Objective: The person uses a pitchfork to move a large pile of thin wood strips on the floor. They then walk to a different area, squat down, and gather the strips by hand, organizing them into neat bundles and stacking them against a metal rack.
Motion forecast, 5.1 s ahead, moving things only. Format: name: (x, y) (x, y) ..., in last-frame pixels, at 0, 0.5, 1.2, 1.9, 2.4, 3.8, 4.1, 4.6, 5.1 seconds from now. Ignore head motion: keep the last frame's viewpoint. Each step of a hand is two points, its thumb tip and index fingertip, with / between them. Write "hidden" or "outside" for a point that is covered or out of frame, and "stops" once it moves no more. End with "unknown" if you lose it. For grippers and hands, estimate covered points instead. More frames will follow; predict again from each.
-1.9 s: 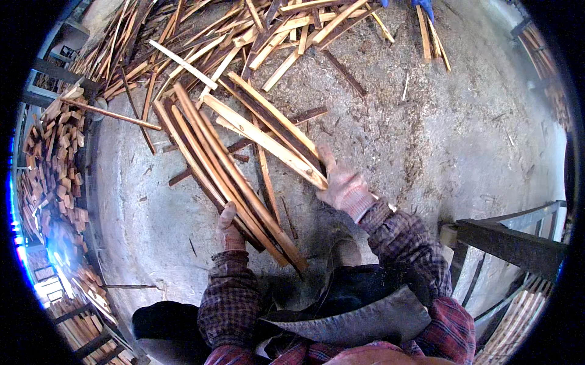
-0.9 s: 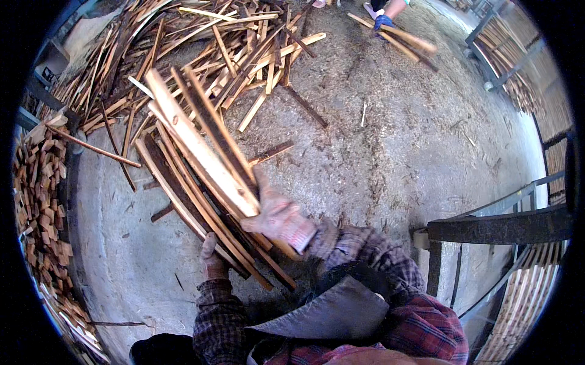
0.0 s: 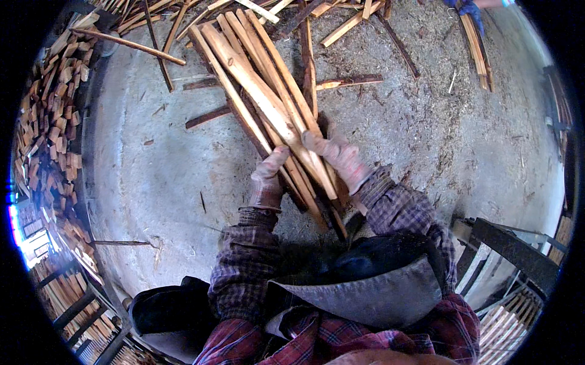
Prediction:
large bundle of wood strips: (267, 119) (250, 128) (274, 145) (244, 147) (225, 145) (237, 143) (243, 140) (251, 133) (256, 139)
thin pale wood strip: (259, 9) (259, 9) (259, 9) (259, 9) (259, 9) (274, 46) (298, 38) (340, 57) (305, 27)
left hand: (277, 148)/(284, 144) (288, 157)/(297, 150) (294, 162)/(305, 157) (258, 189)/(269, 182) (241, 176)/(239, 173) (244, 172)/(248, 172) (245, 164)/(249, 161) (245, 161)/(254, 156) (238, 167)/(256, 157)
right hand: (303, 138)/(317, 117) (300, 158)/(304, 105) (323, 167)/(326, 139) (292, 199)/(303, 142) (310, 102)/(320, 85) (340, 65)/(347, 58) (373, 105)/(383, 101) (375, 144)/(386, 135) (301, 70)/(332, 61)

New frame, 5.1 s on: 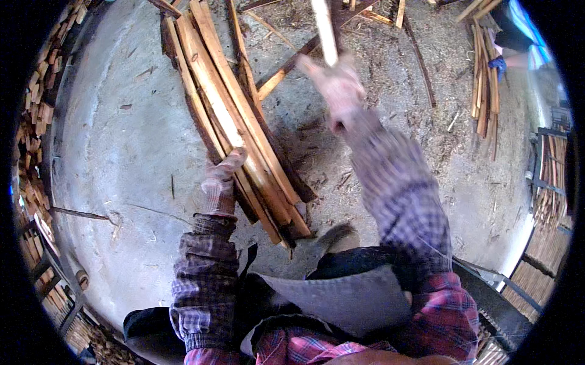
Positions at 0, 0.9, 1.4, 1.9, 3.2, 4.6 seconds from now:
thin pale wood strip: (323, 23) (359, 105) (298, 109) (242, 116) (234, 109) (257, 104)
handful of narrow wood strips: hidden hidden hidden hidden (358, 26) (361, 81)
left hand: (208, 154)/(229, 146) (207, 148)/(216, 145) (218, 145)/(224, 138) (217, 166)/(223, 159) (214, 176)/(224, 172) (232, 142)/(236, 135)
right hand: (306, 67)/(340, 66) (368, 216)/(380, 192) (257, 168)/(282, 137) (411, 56)/(431, 64) (345, 20)/outside (370, 167)/(390, 144)

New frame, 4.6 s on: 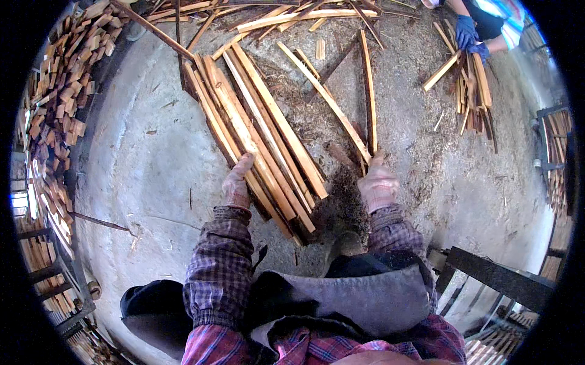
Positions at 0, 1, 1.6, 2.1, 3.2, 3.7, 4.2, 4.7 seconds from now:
large bundle of wood strips: (254, 141) (254, 140) (258, 129) (257, 136) (256, 131) (256, 126) (243, 146) (249, 155)
handful of narrow wood strips: (352, 102) (407, 176) (261, 100) (268, 112) hidden hidden hidden hidden
dark bark strip: (334, 68) (334, 68) (334, 68) (374, 80) hidden hidden hidden hidden
left hand: (247, 157)/(251, 154) (247, 158)/(250, 155) (245, 154)/(254, 150) (255, 169)/(261, 163) (259, 167)/(262, 166) (277, 162)/(258, 148) (237, 179)/(248, 177) (231, 189)/(248, 187)
right hand: (368, 177)/(385, 154) (378, 243)/(393, 230) (278, 174)/(303, 159) (367, 106)/(386, 99) (290, 139)/(306, 112) (286, 127)/(304, 120) (263, 165)/(270, 153) (281, 178)/(278, 169)

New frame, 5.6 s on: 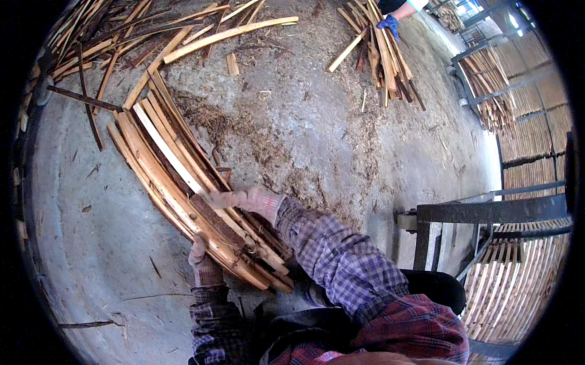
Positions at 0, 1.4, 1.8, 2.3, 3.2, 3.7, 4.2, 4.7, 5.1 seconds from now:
large bundle of wood strips: (194, 190) (187, 204) (195, 204) (165, 180) (173, 201) (185, 219) (253, 316) (279, 341) (514, 130)
left hand: (188, 237)/(201, 229) (187, 247)/(193, 240) (193, 242)/(199, 236) (178, 254)/(183, 241) (183, 265)/(193, 257) (177, 254)/(190, 249) (234, 360)/(254, 352) outside unknown
right hand: (213, 196)/(207, 189) (206, 231)/(205, 208) (229, 194)/(209, 202) (198, 232)/(200, 195) (194, 235)/(191, 215) (202, 231)/(205, 218) (298, 297)/(272, 313) (321, 330)/(290, 341) (532, 221)/(555, 245)

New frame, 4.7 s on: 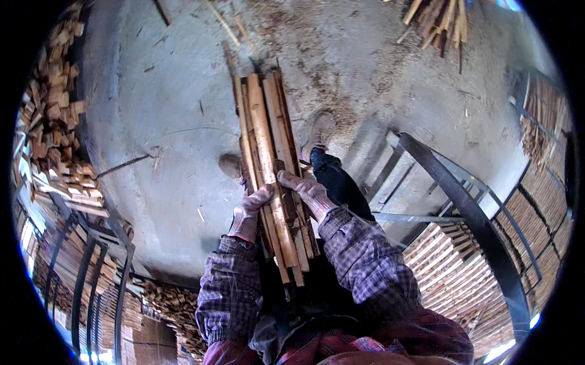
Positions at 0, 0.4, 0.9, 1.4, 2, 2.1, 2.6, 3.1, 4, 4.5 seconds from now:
large bundle of wood strips: (272, 169) (382, 118) hidden hidden (564, 228) hidden hidden (547, 212) (553, 203) (559, 171)
left hand: (261, 190)/(272, 189) (336, 231)/(332, 206) unknown
right hand: (299, 175)/(278, 173) (406, 179)/(385, 184) unknown

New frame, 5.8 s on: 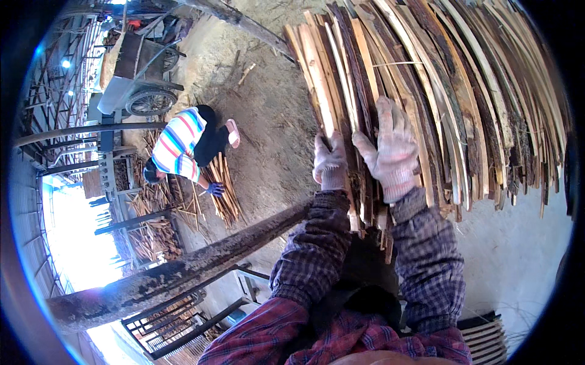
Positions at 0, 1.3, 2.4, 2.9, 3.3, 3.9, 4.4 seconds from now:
large bundle of wood strips: (346, 114) (300, 166) hidden hidden hidden hidden hidden
left hand: (338, 143)/(321, 136) (277, 263)/(285, 254) (225, 265)/(226, 266) (229, 279)/(233, 280) (184, 258)/(188, 257) (190, 262)/(196, 268) (181, 262)/(184, 261)
right hand: (358, 137)/(381, 101) (345, 285)/(366, 276) (274, 210)/(283, 197) (230, 220)/(235, 214) (203, 230)/(206, 223) (184, 231)/(189, 225) (172, 240)/(176, 239)

